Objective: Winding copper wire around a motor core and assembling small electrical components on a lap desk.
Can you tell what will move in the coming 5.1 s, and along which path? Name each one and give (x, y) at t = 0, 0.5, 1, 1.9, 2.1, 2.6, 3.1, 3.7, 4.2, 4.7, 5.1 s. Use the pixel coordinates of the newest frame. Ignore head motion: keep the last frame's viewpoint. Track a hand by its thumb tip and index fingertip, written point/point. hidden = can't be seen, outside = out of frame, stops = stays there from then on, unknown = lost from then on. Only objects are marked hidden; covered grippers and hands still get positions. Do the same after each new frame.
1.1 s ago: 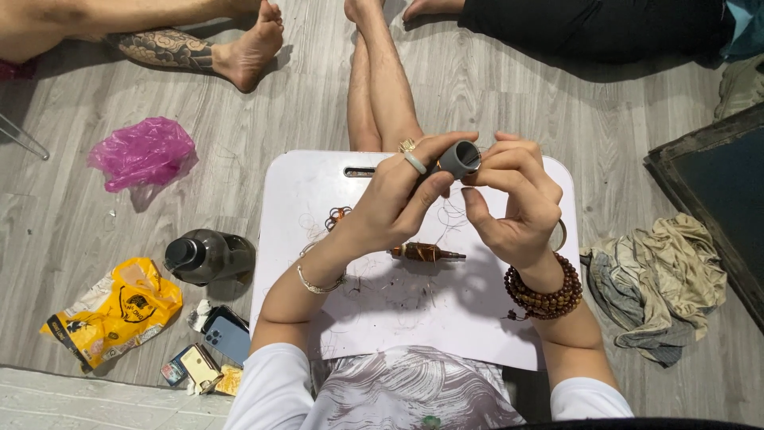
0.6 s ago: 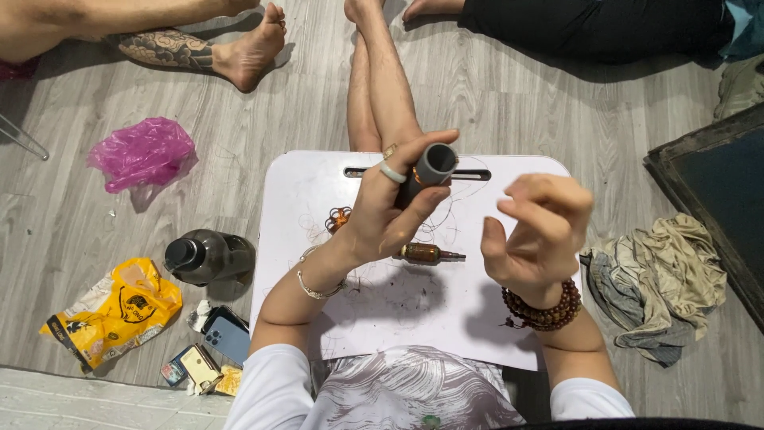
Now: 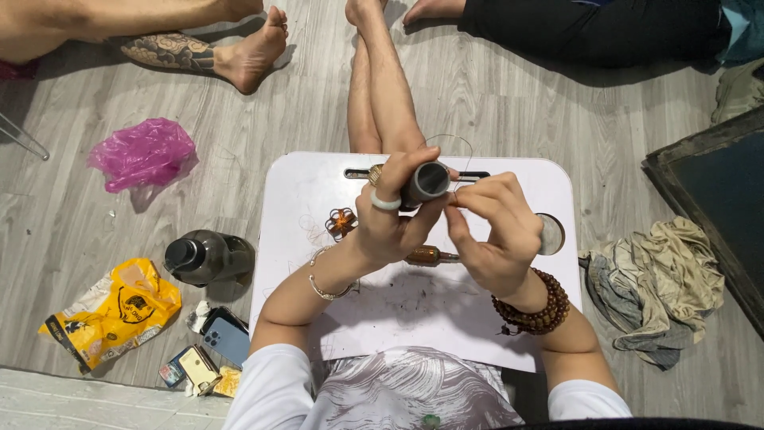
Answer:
grey plastic tube with copper winding: (423, 185) (417, 174) (421, 180) (414, 195) (404, 180) (428, 187) (421, 175) (427, 181) (423, 201) (398, 183) (391, 172)
thin copper wire strand: (456, 182) (456, 181) (459, 194) (449, 191) (445, 180) (455, 191) (470, 214) (469, 215) (471, 199) (462, 189) (434, 202)
left hand: (452, 192)/(436, 153) (441, 181)/(429, 141) (443, 185)/(437, 149) (417, 183)/(448, 158) (414, 177)/(432, 143) (440, 199)/(454, 161) (435, 182)/(444, 145) (444, 193)/(454, 155) (438, 217)/(447, 176) (421, 198)/(420, 154) (412, 184)/(407, 141)
right hand: (445, 200)/(446, 197) (476, 184)/(469, 181) (474, 192)/(466, 194) (459, 190)/(452, 194) (466, 192)/(455, 157) (462, 198)/(458, 187) (507, 176)/(504, 180) (527, 190)/(520, 184) (529, 141)/(524, 134) (511, 162)/(519, 142) (428, 225)/(434, 222)

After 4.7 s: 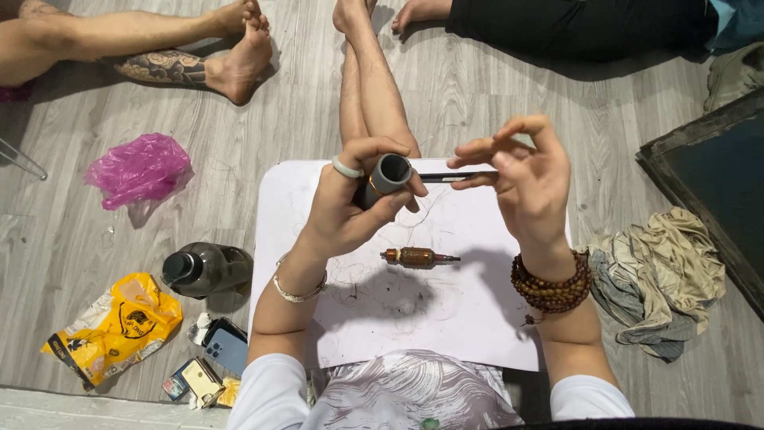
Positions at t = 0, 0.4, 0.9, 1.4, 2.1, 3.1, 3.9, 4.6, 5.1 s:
grey plastic tube with copper winding: (384, 180) (377, 169) (371, 185) (375, 189) (376, 193) (374, 183) (386, 190) (399, 203) (360, 193)
thin copper wire strand: (452, 183) (423, 197) (437, 188) (441, 196) (439, 180) (439, 188) (439, 204) (451, 179) (454, 166)
left hand: (409, 194)/(406, 150) (398, 181)/(392, 137) (396, 200)/(391, 151) (400, 205)/(396, 159) (404, 205)/(389, 159) (404, 188)/(382, 147) (411, 200)/(403, 155) (422, 215)/(421, 168) (386, 208)/(379, 160)
right hand: (501, 154)/(509, 133) (420, 220)/(424, 218) (452, 213)/(446, 209) (476, 189)/(471, 184) (460, 205)/(462, 181) (420, 225)/(416, 222) (445, 201)/(443, 199) (471, 178)/(466, 178) (491, 153)/(490, 153)

